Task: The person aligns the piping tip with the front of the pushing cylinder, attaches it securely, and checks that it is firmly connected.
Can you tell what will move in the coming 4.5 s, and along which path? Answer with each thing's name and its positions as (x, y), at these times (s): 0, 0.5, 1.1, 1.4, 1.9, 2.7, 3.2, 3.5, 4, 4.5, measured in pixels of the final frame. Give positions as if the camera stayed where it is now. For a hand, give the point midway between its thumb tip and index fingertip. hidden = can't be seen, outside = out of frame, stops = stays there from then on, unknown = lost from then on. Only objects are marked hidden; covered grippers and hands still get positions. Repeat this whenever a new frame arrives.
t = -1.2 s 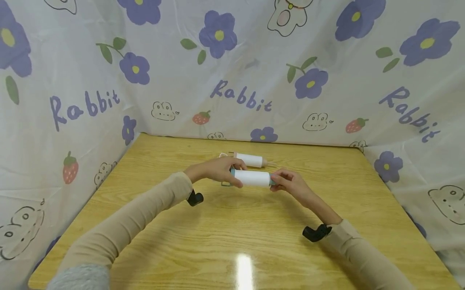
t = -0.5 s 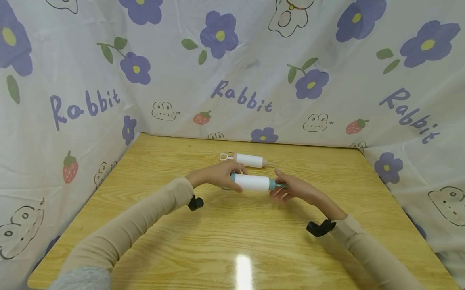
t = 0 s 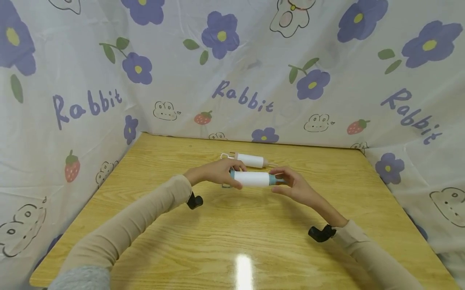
white and blue piping syringe: (252, 178) (253, 181) (247, 181) (247, 178) (251, 181) (252, 186) (251, 190) stops
left hand: (238, 179) (239, 182) (235, 181) (235, 178) (238, 181) (238, 186) (237, 190) (238, 191) (231, 186) (228, 191)
right hand: (264, 180) (264, 182) (267, 171) (261, 180) (262, 181) (262, 185) (261, 190) stops

